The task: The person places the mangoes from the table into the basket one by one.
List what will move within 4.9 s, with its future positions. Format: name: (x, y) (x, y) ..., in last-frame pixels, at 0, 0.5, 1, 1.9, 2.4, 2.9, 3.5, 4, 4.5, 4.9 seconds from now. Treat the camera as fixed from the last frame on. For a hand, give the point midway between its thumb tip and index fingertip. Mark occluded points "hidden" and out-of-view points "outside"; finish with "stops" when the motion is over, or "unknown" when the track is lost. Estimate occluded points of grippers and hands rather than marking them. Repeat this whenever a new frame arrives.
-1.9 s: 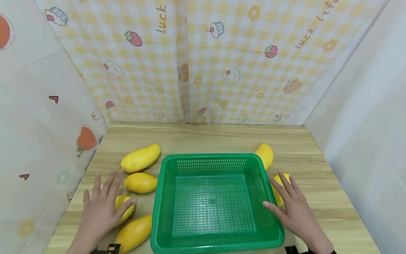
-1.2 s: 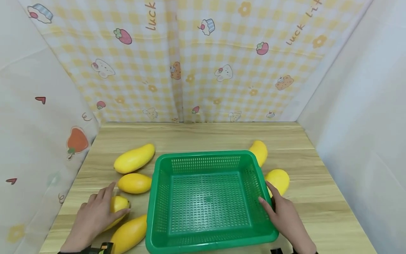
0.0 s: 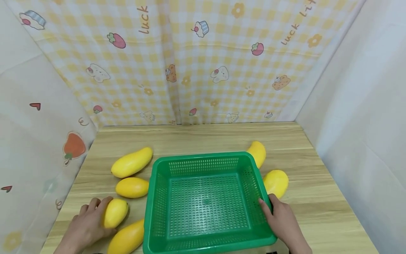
large yellow mango: (112, 214) (115, 204) (120, 194) (141, 184) (153, 179) (167, 174) (186, 176) (205, 176) (212, 176) (219, 179)
left hand: (112, 216) (114, 206) (119, 194) (142, 184) (155, 178) (169, 173) (190, 177) (208, 177) (216, 176) (222, 178)

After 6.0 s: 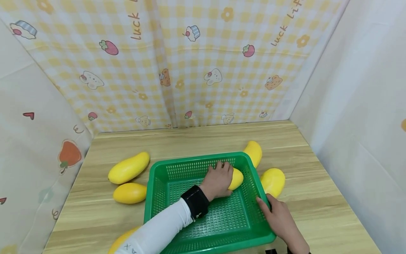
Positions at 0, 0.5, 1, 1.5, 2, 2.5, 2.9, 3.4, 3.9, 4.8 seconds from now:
left hand: (229, 180) (230, 181) (231, 177) (232, 182) (237, 178) (218, 173) (184, 169) (148, 171) (133, 186) (132, 190)

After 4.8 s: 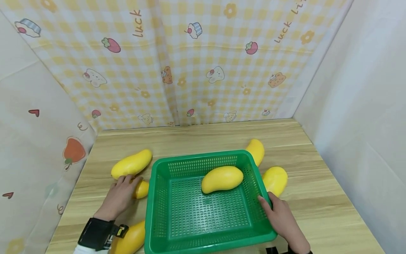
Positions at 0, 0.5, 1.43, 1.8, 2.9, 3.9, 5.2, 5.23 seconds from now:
small orange-yellow mango: (138, 189) (136, 190) (139, 175) (144, 171) (179, 166) (193, 175) (193, 179) (193, 179)
left hand: (135, 187) (133, 190) (136, 176) (141, 174) (178, 168) (189, 173) (188, 177) (188, 177)

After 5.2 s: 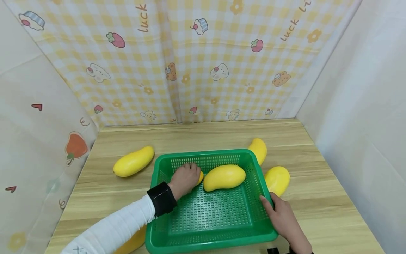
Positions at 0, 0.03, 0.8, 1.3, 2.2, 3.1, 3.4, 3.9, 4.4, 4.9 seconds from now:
orange-yellow oval mango: (134, 241) (134, 241) (134, 241) (134, 241) (134, 241) (134, 241) (134, 241) (134, 232) (132, 232) (127, 219)
left hand: (190, 176) (190, 175) (189, 182) (190, 173) (148, 171) (133, 220) (136, 231) (140, 237) (135, 238) (126, 225)

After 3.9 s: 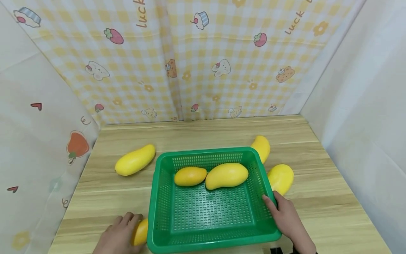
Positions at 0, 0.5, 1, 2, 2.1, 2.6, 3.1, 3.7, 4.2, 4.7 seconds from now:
orange-yellow oval mango: (135, 235) (134, 234) (127, 222) (140, 191) (145, 188) (164, 183) (183, 180) (194, 188) (194, 192) (194, 194)
left hand: (142, 236) (138, 237) (129, 224) (139, 191) (143, 189) (165, 183) (183, 182) (194, 189) (193, 193) (193, 196)

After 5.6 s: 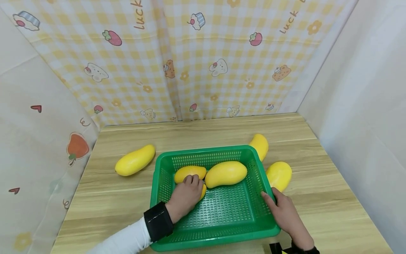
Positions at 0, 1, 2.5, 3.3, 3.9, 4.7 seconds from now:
left hand: (193, 189) (193, 197) (127, 149) (133, 155) (134, 158) (137, 166)

